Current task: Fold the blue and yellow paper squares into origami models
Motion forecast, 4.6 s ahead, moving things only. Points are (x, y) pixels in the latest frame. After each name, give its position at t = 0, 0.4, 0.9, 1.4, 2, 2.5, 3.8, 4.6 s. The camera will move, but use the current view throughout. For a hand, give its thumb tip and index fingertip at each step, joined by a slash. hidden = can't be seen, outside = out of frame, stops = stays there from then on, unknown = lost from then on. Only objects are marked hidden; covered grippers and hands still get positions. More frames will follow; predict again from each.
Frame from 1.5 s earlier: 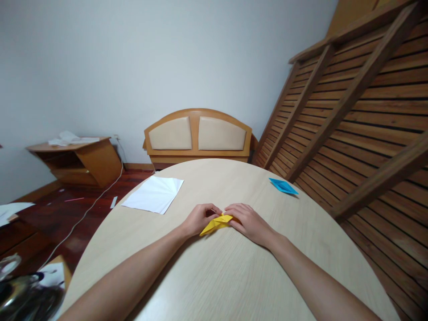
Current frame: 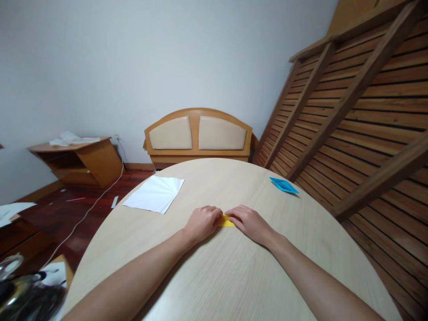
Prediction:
yellow origami paper: (226, 221) (225, 219) (225, 207) (223, 207) (223, 206) (226, 207) (227, 225) (227, 224)
left hand: (220, 217)/(220, 219) (221, 225)/(222, 226) (225, 227)/(224, 210) (211, 215)/(205, 204) (223, 221)/(224, 207) (223, 220)/(221, 205) (219, 228)/(225, 223) (222, 218)/(223, 222)
right hand: (229, 217)/(223, 217) (232, 222)/(228, 223) (225, 229)/(221, 211) (224, 232)/(224, 210) (223, 233)/(223, 209) (235, 223)/(238, 212) (234, 226)/(226, 223) (229, 214)/(226, 213)

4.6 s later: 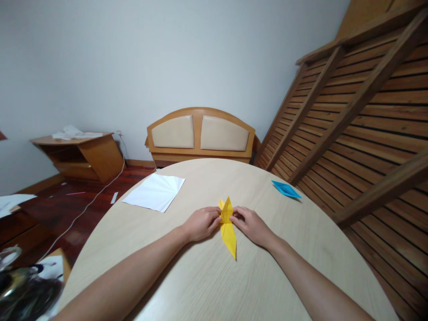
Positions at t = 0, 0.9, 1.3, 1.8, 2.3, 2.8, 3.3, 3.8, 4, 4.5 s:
yellow origami paper: (227, 226) (227, 228) (227, 229) (227, 221) (225, 211) (228, 216) (227, 222) (229, 215) (227, 218) (229, 212)
left hand: (222, 220)/(223, 224) (222, 224)/(230, 217) (222, 222)/(228, 219) (219, 228)/(232, 214) (218, 214)/(224, 211) (219, 215)/(226, 212) (217, 220)/(231, 219) (220, 219)/(226, 214) (222, 220)/(225, 217) (219, 212)/(220, 212)
right hand: (230, 217)/(226, 215) (228, 221)/(223, 215) (230, 222)/(224, 216) (230, 216)/(226, 216) (231, 219)/(225, 213) (234, 215)/(229, 214) (236, 216)/(227, 217) (232, 217)/(228, 213) (230, 219)/(225, 216) (232, 213)/(232, 203)

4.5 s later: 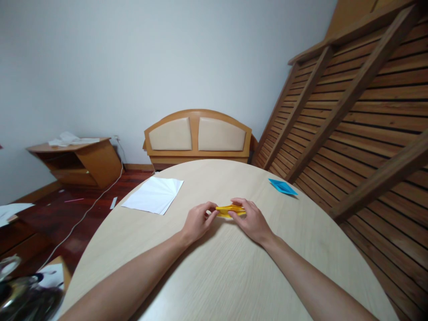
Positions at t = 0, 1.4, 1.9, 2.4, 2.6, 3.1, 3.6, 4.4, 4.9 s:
yellow origami paper: (227, 210) (227, 205) (225, 205) (223, 204) (223, 203) (221, 204) (222, 204) (224, 210) (224, 216)
left hand: (217, 211)/(219, 211) (223, 214)/(221, 218) (226, 220)/(226, 217) (225, 221)/(225, 212) (225, 218)/(225, 212) (220, 214)/(225, 210) (220, 213)/(222, 213) (220, 211)/(219, 215) (221, 214)/(223, 217)
right hand: (231, 211)/(230, 202) (228, 209)/(229, 205) (226, 211)/(227, 211) (223, 216)/(224, 211) (224, 215)/(223, 211) (227, 212)/(223, 208) (229, 211)/(228, 208) (225, 213)/(224, 215) (224, 215)/(226, 217)

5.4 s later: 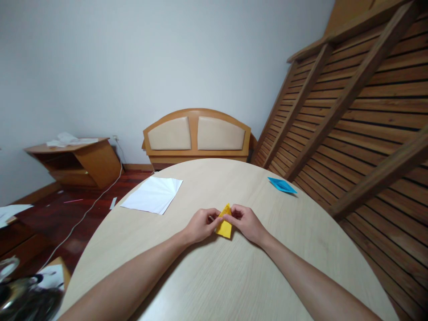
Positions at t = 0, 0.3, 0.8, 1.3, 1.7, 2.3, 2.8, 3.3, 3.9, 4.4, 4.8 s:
yellow origami paper: (225, 223) (226, 226) (226, 228) (225, 229) (225, 230) (224, 227) (224, 213) (222, 211) (220, 207) stops
left hand: (225, 217)/(224, 222) (225, 221)/(224, 224) (225, 224)/(225, 226) (226, 224)/(225, 226) (226, 225)/(225, 227) (226, 222)/(225, 223) (221, 213)/(223, 212) (219, 210)/(217, 205) (220, 211)/(215, 204) (221, 211)/(214, 203) (221, 210)/(217, 208)
right hand: (222, 215)/(227, 219) (224, 212)/(225, 215) (228, 208)/(227, 214) (225, 213)/(228, 215) (227, 211)/(232, 217) (232, 205)/(226, 208) (225, 212)/(227, 206) (225, 215)/(230, 205) (222, 222)/(223, 206) (222, 219)/(223, 207) (227, 210)/(226, 208)

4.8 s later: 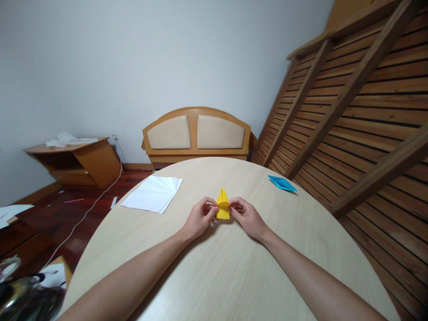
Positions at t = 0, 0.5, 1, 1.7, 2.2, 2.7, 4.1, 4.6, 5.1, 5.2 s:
yellow origami paper: (223, 206) (223, 210) (223, 210) (224, 209) (224, 209) (224, 206) (225, 216) (225, 211) stops
left hand: (221, 209)/(217, 207) (220, 211)/(220, 213) (222, 212)/(218, 205) (221, 212)/(222, 209) (221, 212)/(224, 206) (220, 211)/(222, 203) (223, 214)/(223, 217) (221, 211)/(224, 211) stops
right hand: (227, 209)/(226, 207) (228, 210)/(226, 211) (226, 211)/(227, 201) (226, 213)/(228, 199) (227, 214)/(227, 200) (230, 210)/(224, 206) (225, 214)/(225, 218) (228, 207)/(225, 209) (229, 206)/(226, 201) (229, 207)/(227, 202)

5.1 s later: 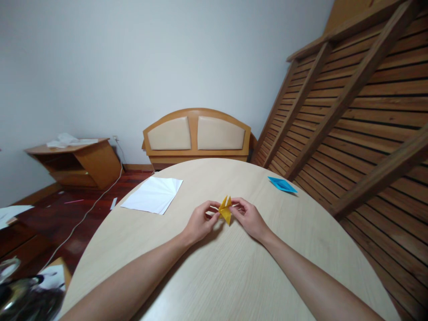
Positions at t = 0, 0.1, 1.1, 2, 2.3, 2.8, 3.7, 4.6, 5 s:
left hand: (221, 213)/(223, 208) (222, 214)/(222, 210) (225, 221)/(221, 204) (217, 209)/(218, 210) (218, 210)/(219, 212) (219, 211)/(219, 214) stops
right hand: (229, 207)/(226, 202) (229, 208)/(227, 203) (224, 219)/(220, 206) (230, 210)/(224, 204) (230, 210)/(223, 199) (229, 209)/(226, 203) (233, 206)/(232, 209) stops

